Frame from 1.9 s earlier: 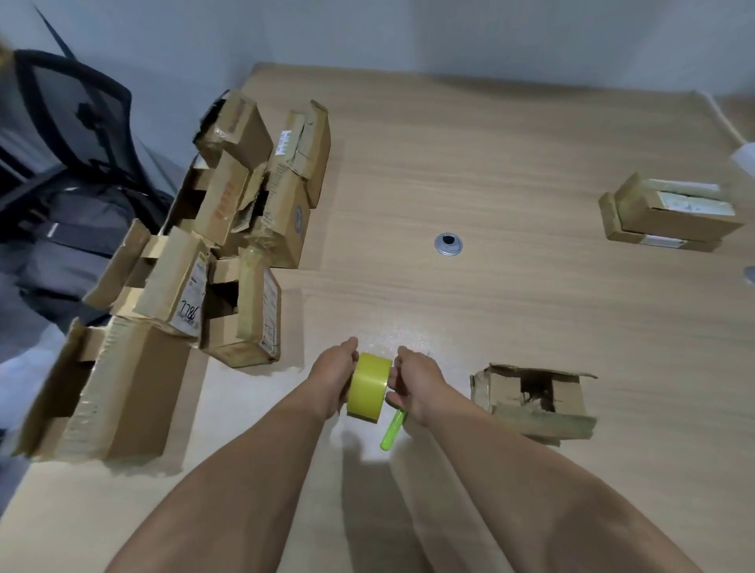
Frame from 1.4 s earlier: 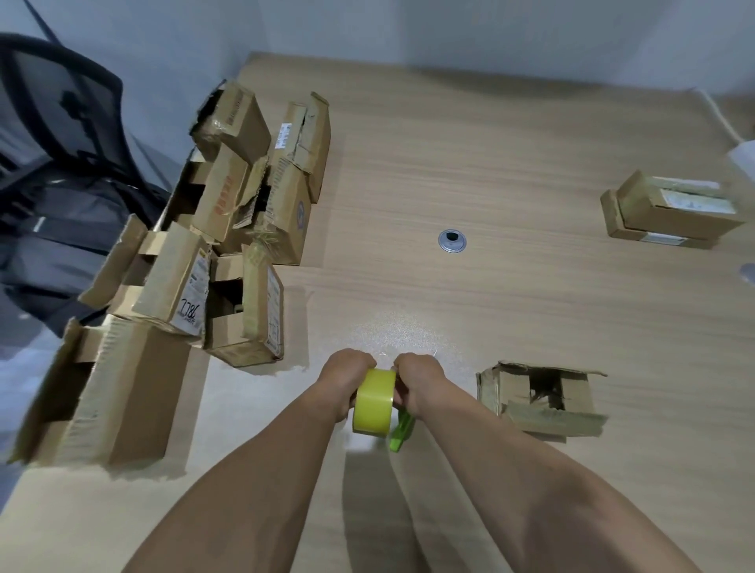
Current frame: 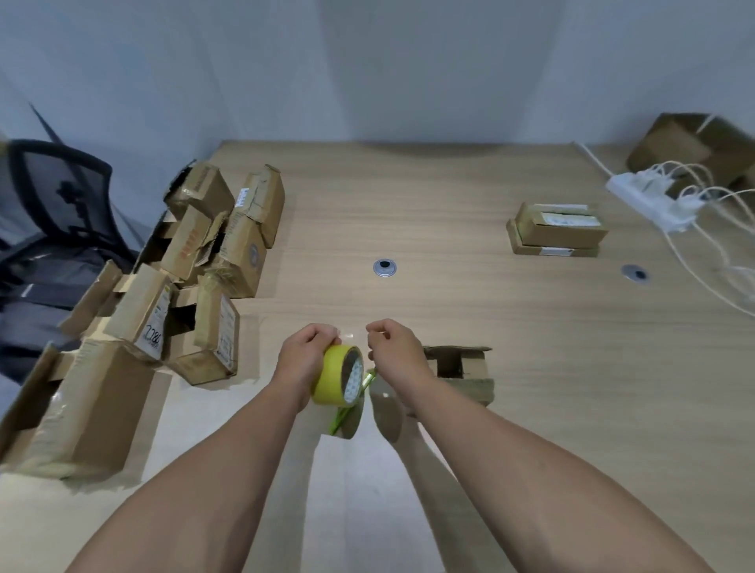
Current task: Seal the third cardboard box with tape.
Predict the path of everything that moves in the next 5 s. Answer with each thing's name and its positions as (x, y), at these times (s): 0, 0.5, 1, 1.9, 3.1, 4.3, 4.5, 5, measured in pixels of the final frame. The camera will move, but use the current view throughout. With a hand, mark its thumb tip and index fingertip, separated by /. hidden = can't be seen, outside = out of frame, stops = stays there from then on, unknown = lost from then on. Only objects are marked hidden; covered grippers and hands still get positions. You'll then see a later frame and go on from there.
yellow tape roll: (339, 375) (395, 380) (411, 382) (437, 381) (445, 386) (426, 379) (413, 383) (409, 386)
small cardboard box: (458, 373) (440, 384) (446, 390) (459, 402) (451, 411) (432, 400) (432, 399) (428, 406)
left hand: (334, 332)/(340, 338) (412, 337)/(421, 349) (445, 353)/(448, 362) (479, 361)/(458, 363) (468, 360)/(459, 362) (441, 361)/(427, 371) (434, 369)/(416, 377) (439, 373)/(419, 380)
right hand: (374, 335)/(361, 329) (468, 385)/(461, 348) (462, 377)/(459, 371) (501, 373)/(479, 365) (482, 352)/(477, 354) (466, 365)/(455, 351) (470, 372)/(453, 345) (440, 362)/(426, 355)

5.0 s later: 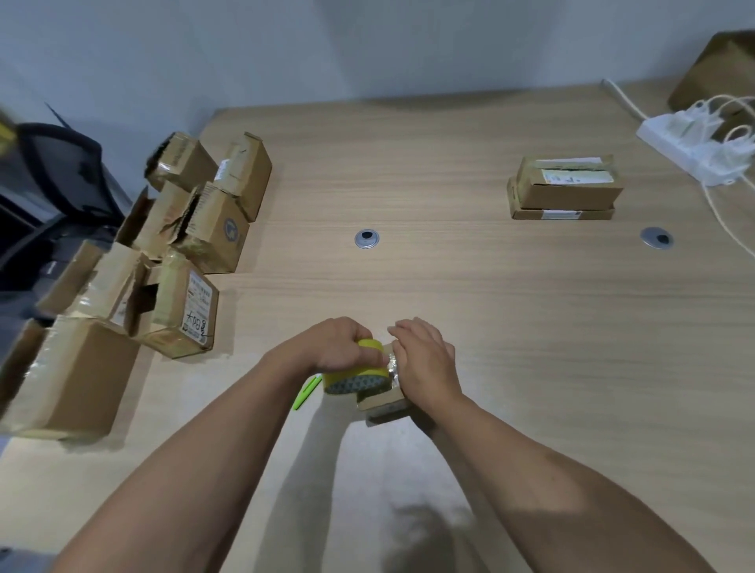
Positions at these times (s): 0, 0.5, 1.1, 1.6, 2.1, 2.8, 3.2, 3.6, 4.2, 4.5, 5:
yellow tape roll: (356, 367) (355, 370) (317, 384) (323, 394) (327, 391) (366, 338) (415, 334) (441, 336) (426, 340) (383, 339) (376, 346)
small cardboard box: (392, 385) (388, 388) (388, 383) (388, 386) (389, 386) (408, 367) (427, 368) (440, 376) (439, 372) stops
left hand: (388, 355)/(370, 361) (367, 354)/(349, 374) (342, 367)/(325, 383) (343, 378)/(328, 394) (350, 377)/(335, 391) (372, 322)/(363, 335) (420, 318)/(408, 325) (452, 311)/(430, 331) (445, 327)/(417, 332) (420, 330)/(388, 328) (403, 339)/(380, 340)
right hand: (401, 341)/(390, 333) (406, 350)/(395, 351) (405, 350)/(393, 347) (396, 344)/(392, 353) (395, 338)/(400, 351) (447, 332)/(433, 349) (465, 336)/(456, 341) (464, 313)/(443, 333) (466, 333)/(455, 342) (465, 332)/(453, 342) (462, 331)/(454, 348)

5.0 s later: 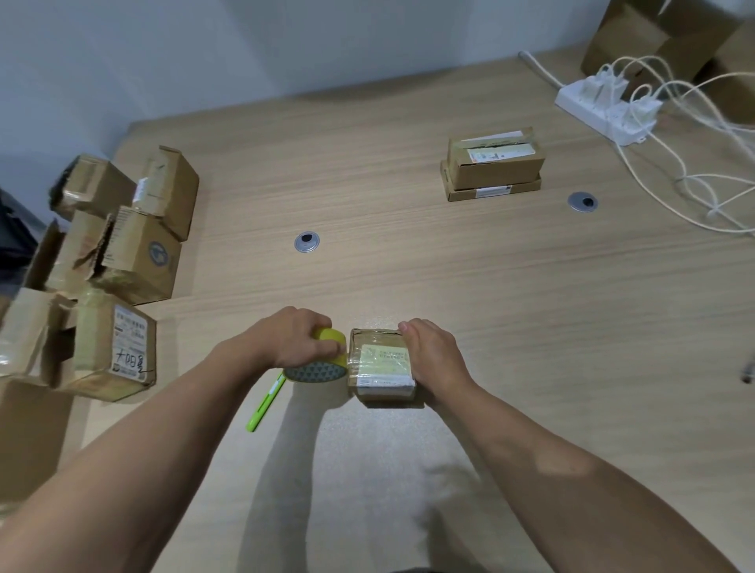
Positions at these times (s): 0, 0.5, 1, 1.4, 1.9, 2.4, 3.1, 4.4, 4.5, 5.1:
yellow tape roll: (316, 356) (322, 360) (309, 362) (317, 350) (367, 340) (384, 349) (363, 342) (303, 360) (301, 361) (278, 381)
small cardboard box: (386, 365) (386, 365) (372, 367) (368, 363) (378, 373) (375, 381) (364, 377) (352, 381) stops
left hand: (342, 344)/(322, 348) (349, 351)/(334, 353) (319, 348)/(318, 356) (313, 341)/(308, 348) (379, 327)/(375, 329) (390, 346)/(379, 348) (371, 340)/(365, 338) (321, 353)/(293, 354) (317, 353)/(289, 356) (305, 369)/(284, 378)
right hand: (405, 324)/(400, 342) (407, 321)/(400, 341) (375, 314)/(377, 341) (388, 313)/(391, 343) (400, 308)/(387, 319) (409, 367)/(395, 342) (402, 346)/(395, 351) (363, 341)/(364, 352) stops

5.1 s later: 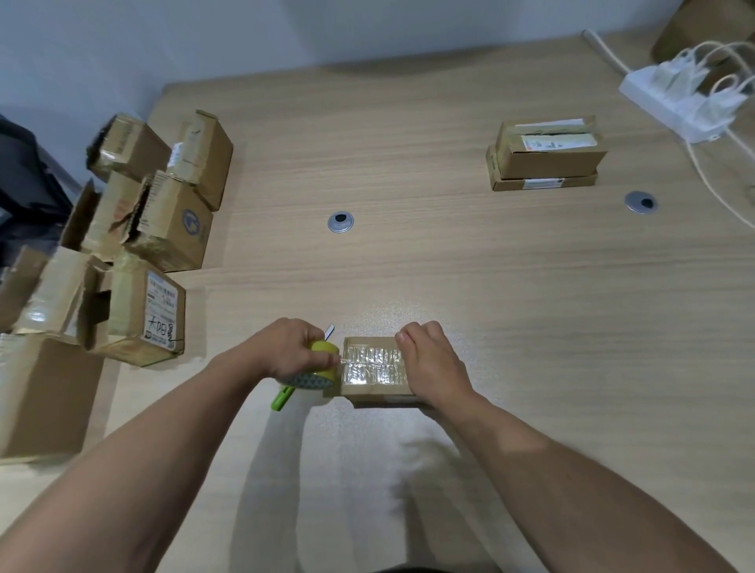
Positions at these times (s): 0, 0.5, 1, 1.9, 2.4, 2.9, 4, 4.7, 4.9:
yellow tape roll: (310, 365) (325, 363) (336, 348) (421, 343) (369, 353) (351, 370) (368, 382) (372, 373) (372, 377)
small cardboard box: (382, 371) (390, 369) (391, 367) (415, 380) (418, 370) stops
left hand: (338, 356)/(316, 362) (349, 356)/(326, 363) (340, 333)/(328, 342) (439, 315)/(421, 333) (401, 330)/(373, 339) (388, 358)/(360, 365) (382, 364)/(362, 378) (370, 363)/(368, 364) (372, 369)/(372, 369)
right hand: (403, 332)/(398, 347) (418, 331)/(408, 344) (433, 335)/(416, 341) (438, 327)/(420, 327) (437, 317)/(423, 331) (441, 319)/(430, 333) (405, 324)/(404, 331) (414, 317)/(409, 327) (410, 319)/(405, 329)

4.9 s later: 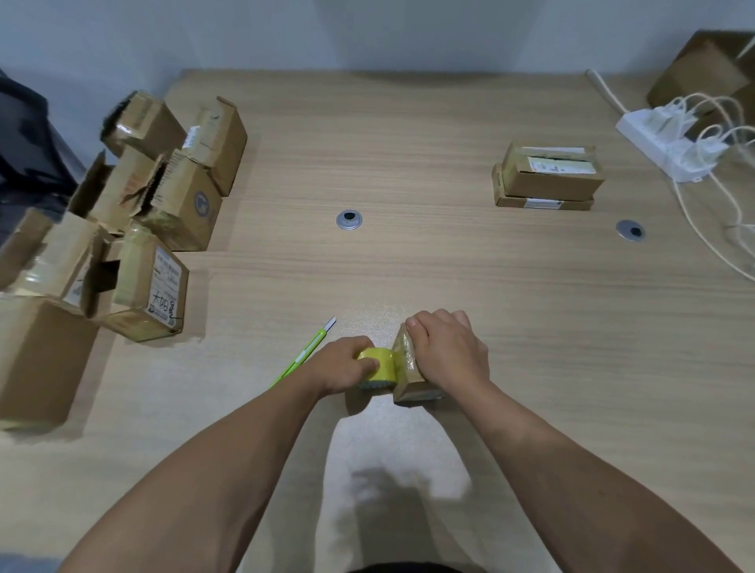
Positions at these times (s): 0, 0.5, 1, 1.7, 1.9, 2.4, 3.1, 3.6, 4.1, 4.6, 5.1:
yellow tape roll: (374, 367) (369, 362) (369, 362) (369, 362) (369, 362) (369, 362) (369, 362) (370, 363) (366, 374) (342, 365) (329, 378)
small cardboard box: (418, 367) (419, 366) (419, 365) (421, 366) (420, 366) (420, 366) (419, 366) (420, 366) (420, 366) (426, 371) (439, 357)
green utility knife: (304, 352) (330, 324) (316, 326) (373, 327) (376, 325) (370, 315) (320, 389) stops
left hand: (374, 360)/(373, 361) (325, 331)/(328, 324) (308, 337)/(302, 329) (372, 327)/(377, 318) (376, 328)/(380, 319) (368, 316)/(367, 311) (326, 369)/(318, 360) (379, 353)/(396, 350) (377, 354)/(381, 357) (344, 333)/(348, 339) (338, 339)/(340, 344)
right hand: (417, 314)/(410, 324) (426, 314)/(416, 322) (423, 314)/(414, 323) (423, 312)/(416, 322) (422, 313)/(415, 322) (423, 312)/(415, 323) (420, 313)/(412, 322) (420, 313)/(413, 322) (421, 313)/(413, 322) (413, 317)/(410, 324) (337, 351)/(337, 332)

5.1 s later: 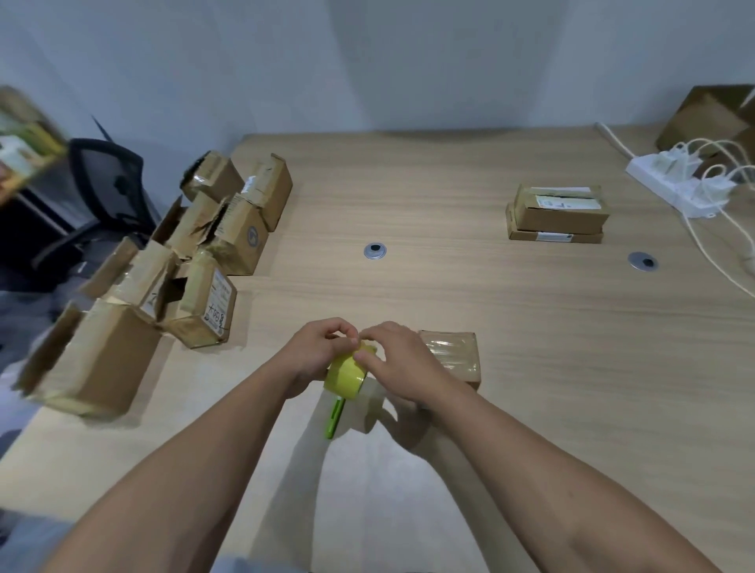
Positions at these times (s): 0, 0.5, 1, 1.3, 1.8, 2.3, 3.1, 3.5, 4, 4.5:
yellow tape roll: (348, 372) (296, 376) (260, 366) (260, 391) (256, 396) (252, 395) (247, 391) stops
left hand: (357, 340)/(359, 343) (284, 370)/(297, 348) (250, 383)/(256, 384) (239, 413)/(243, 417) (234, 413)/(242, 421) (227, 409)/(225, 417) (269, 322)/(270, 334) (314, 337)/(316, 350) (418, 336)/(430, 359) (431, 334)/(448, 342)
right hand: (356, 349)/(357, 336) (312, 339)/(310, 347) (281, 331)/(277, 338) (286, 347)/(280, 355) (280, 347)/(287, 349) (293, 344)/(302, 342) (313, 332)/(310, 339) (350, 315)/(344, 322) (467, 334)/(476, 324) (456, 335)/(469, 338)

